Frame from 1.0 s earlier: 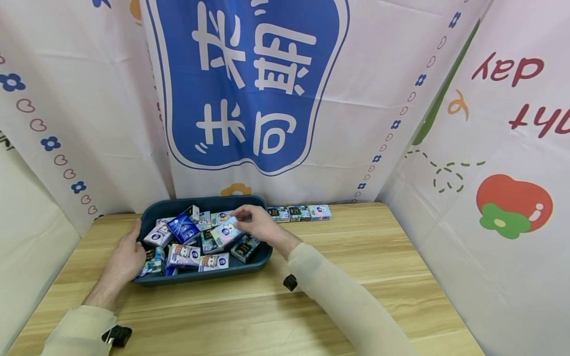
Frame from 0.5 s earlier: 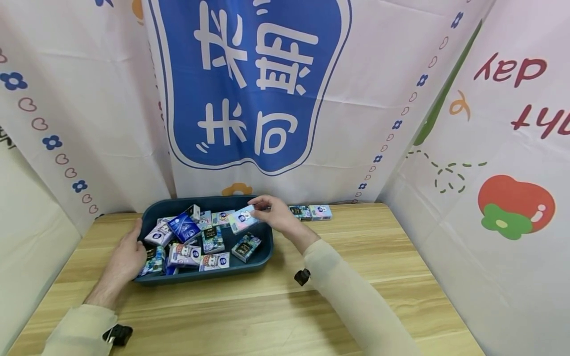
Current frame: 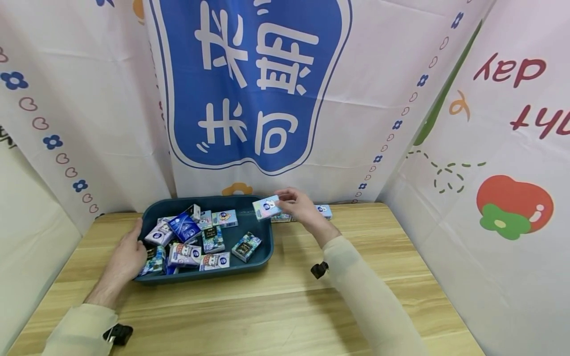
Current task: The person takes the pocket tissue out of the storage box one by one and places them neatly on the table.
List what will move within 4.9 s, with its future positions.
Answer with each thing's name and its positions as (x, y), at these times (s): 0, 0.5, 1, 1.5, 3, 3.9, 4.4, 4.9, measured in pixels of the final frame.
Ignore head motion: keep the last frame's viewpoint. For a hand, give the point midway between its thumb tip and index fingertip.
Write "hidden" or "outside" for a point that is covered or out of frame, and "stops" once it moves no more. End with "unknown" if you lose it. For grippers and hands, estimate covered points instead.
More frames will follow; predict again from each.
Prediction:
pastel blue and pink tissue pack: (267, 208) (293, 201) (314, 199) (329, 200) (342, 210) stops
right hand: (268, 198) (293, 193) (314, 193) (329, 195) (341, 204) (336, 196) (314, 195) (288, 200)

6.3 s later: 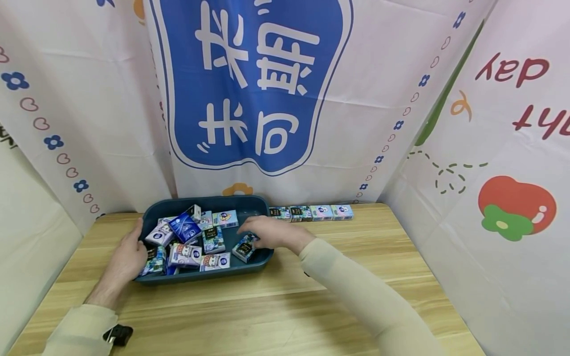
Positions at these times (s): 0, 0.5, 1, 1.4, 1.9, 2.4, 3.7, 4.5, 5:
black and teal tissue pack: (246, 247) (245, 249) (243, 243) (247, 235) (262, 223) (288, 211) (349, 201) (364, 207) (361, 211)
right hand: (237, 241) (237, 248) (234, 243) (236, 234) (253, 221) (278, 211) (338, 201) (358, 207) (354, 211)

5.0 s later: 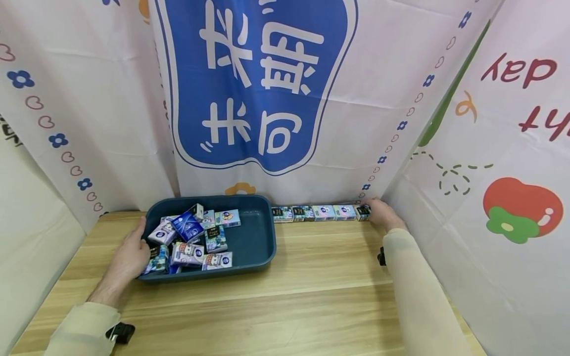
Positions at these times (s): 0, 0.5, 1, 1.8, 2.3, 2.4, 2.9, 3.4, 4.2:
right hand: (357, 211) (354, 211) (351, 207) (308, 197) (281, 200) (276, 203) (246, 218) (218, 233) (213, 265)

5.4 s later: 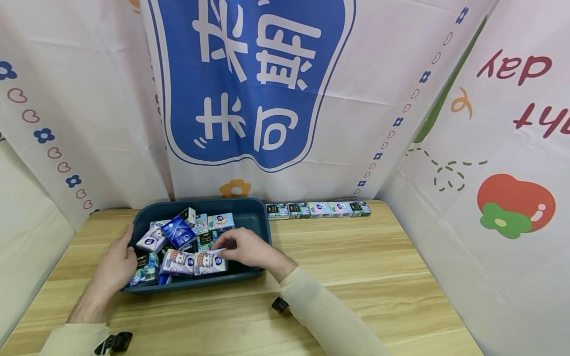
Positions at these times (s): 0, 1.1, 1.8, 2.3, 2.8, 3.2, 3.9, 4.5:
lavender cartoon tissue pack: (211, 262) (263, 222) (289, 217) (282, 227) stops
right hand: (209, 252) (264, 212) (288, 209) (281, 217) (280, 217) (278, 228) (277, 224) (270, 210)

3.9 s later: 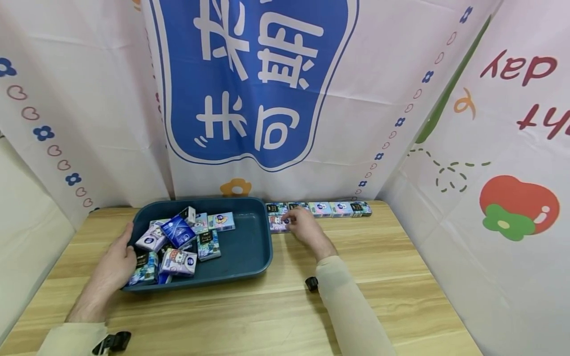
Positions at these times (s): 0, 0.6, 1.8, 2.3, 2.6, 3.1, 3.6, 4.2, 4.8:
black and teal tissue pack: (208, 245) (208, 245) (208, 245) (208, 245) (207, 245) (208, 244) (213, 246) (228, 240) (226, 241)
right hand: (277, 224) (271, 210) (209, 236) (198, 244) (195, 249) (197, 248) (206, 246) (220, 238) (221, 238)

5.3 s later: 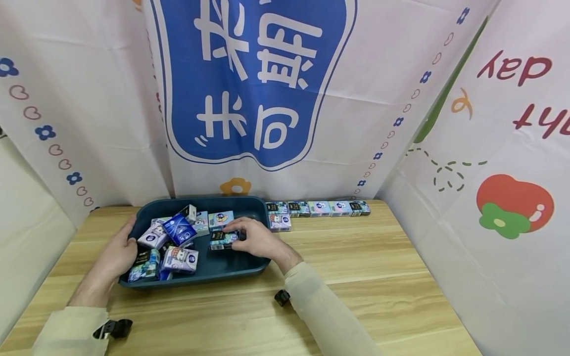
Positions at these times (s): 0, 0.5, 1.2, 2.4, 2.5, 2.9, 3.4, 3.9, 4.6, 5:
black and teal tissue pack: (225, 239) (238, 230) (276, 218) (305, 225) (305, 225) (305, 225) (301, 224) stops
right hand: (220, 237) (234, 228) (272, 217) (299, 222) (299, 223) (299, 224) (296, 222) (280, 213) (238, 224) (214, 236)

